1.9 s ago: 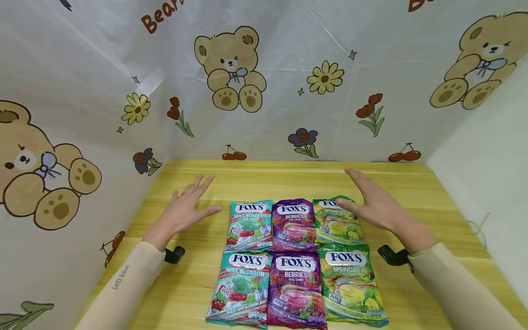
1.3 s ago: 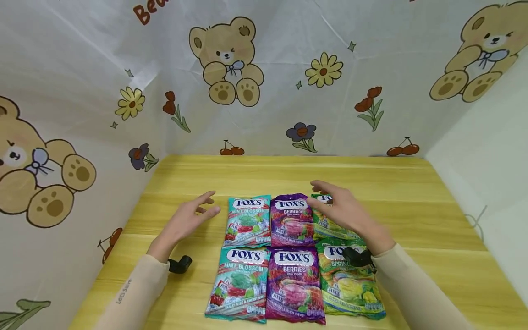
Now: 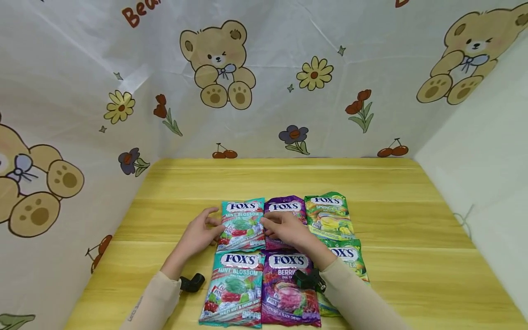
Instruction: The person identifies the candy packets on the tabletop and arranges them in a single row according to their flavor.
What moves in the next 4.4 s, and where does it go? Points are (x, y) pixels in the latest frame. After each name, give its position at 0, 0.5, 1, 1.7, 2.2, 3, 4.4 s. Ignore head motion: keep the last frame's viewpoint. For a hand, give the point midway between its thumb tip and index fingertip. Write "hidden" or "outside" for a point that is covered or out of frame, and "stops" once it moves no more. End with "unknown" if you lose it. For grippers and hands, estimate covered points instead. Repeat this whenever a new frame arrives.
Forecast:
teal Fox's mint candy packet: (242, 225) (241, 224) (237, 216) (223, 196) (215, 186) (214, 181) (211, 179)
left hand: (225, 218) (228, 222) (221, 216) (207, 197) (199, 187) (199, 181) (183, 191)
right hand: (266, 218) (263, 219) (259, 215) (242, 200) (233, 194) stops

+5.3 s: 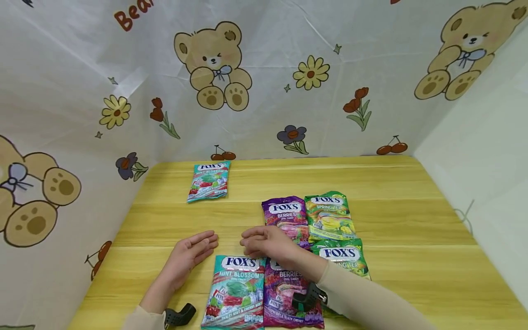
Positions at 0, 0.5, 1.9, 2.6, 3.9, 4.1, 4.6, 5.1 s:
teal Fox's mint candy packet: (236, 291) (236, 291) (234, 286) (234, 279) (250, 224) (249, 215) (247, 197) (244, 182)
left hand: (214, 237) (208, 253) (214, 267) (212, 262) (233, 216) (233, 211) (229, 194) (227, 179)
right hand: (247, 241) (274, 265) (265, 278) (261, 269) (271, 225) (271, 216) (265, 197) (261, 183)

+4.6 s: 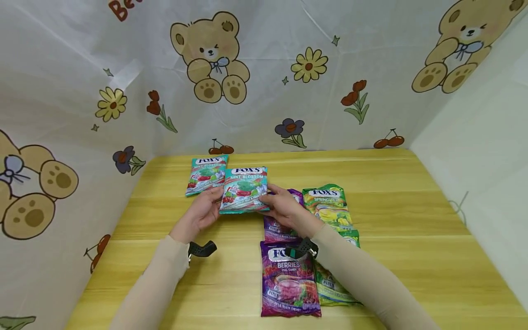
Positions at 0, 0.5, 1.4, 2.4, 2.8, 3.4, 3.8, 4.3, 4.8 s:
teal Fox's mint candy packet: (245, 190) (242, 175) (243, 171) stops
purple Fox's berries candy packet: (280, 219) (280, 219) (280, 219) (280, 219) (280, 219) (280, 219) (280, 219) (284, 211) (283, 208)
left hand: (227, 187) (225, 172) (229, 169) (223, 173) (235, 185) (255, 209) (264, 219) stops
right hand: (263, 190) (259, 176) (260, 171) (266, 170) (271, 182) (294, 199) (306, 204) (311, 208) (309, 209)

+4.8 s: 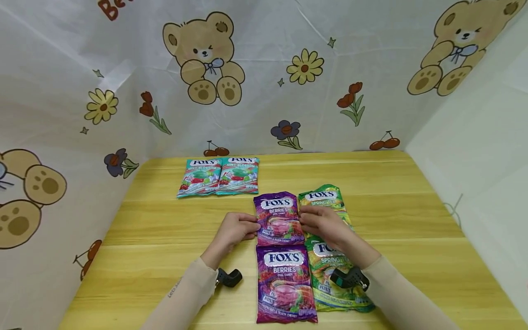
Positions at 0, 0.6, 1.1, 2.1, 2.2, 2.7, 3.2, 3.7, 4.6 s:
purple Fox's berries candy packet: (278, 218) (275, 218) (275, 219) (279, 204) (279, 200) (280, 182) (276, 173) stops
left hand: (262, 223) (259, 220) (258, 218) (261, 199) (262, 197) (264, 180) (261, 174) stops
right hand: (306, 212) (301, 212) (296, 213) (292, 201) (292, 198) (292, 180) (290, 171) stops

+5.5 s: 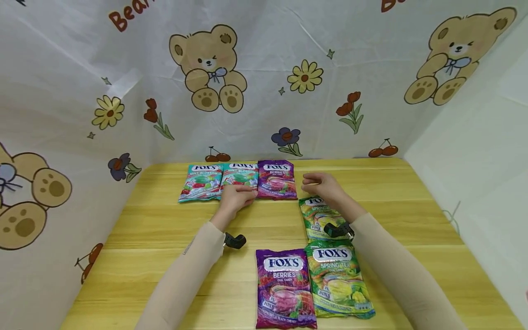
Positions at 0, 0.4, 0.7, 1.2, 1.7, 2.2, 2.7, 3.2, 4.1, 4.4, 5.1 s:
purple Fox's berries candy packet: (285, 288) (285, 288) (285, 288) (285, 288) (285, 288) (285, 288) (282, 288) (278, 288) (275, 288) (277, 284) (286, 261)
left hand: (259, 192) (255, 205) (253, 214) (249, 232) (252, 255) (261, 274) (262, 275) (260, 275) (255, 275) (256, 269) (263, 246)
right hand: (306, 181) (308, 201) (309, 214) (315, 242) (318, 270) (319, 282) (313, 284) (311, 283) (305, 275) (305, 274) (309, 253)

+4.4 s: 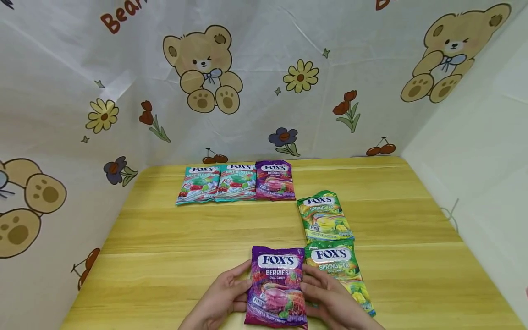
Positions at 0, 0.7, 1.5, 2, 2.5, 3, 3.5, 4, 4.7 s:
purple Fox's berries candy packet: (276, 286) (285, 263) (298, 224) (305, 202) (310, 183) (311, 176) stops
left hand: (255, 271) (262, 248) (276, 213) (285, 193) (293, 179) (295, 174) (297, 174) (293, 173) (293, 184)
right hand: (305, 275) (308, 254) (320, 216) (322, 194) (327, 176) (327, 169) (327, 169) (325, 171) (339, 181)

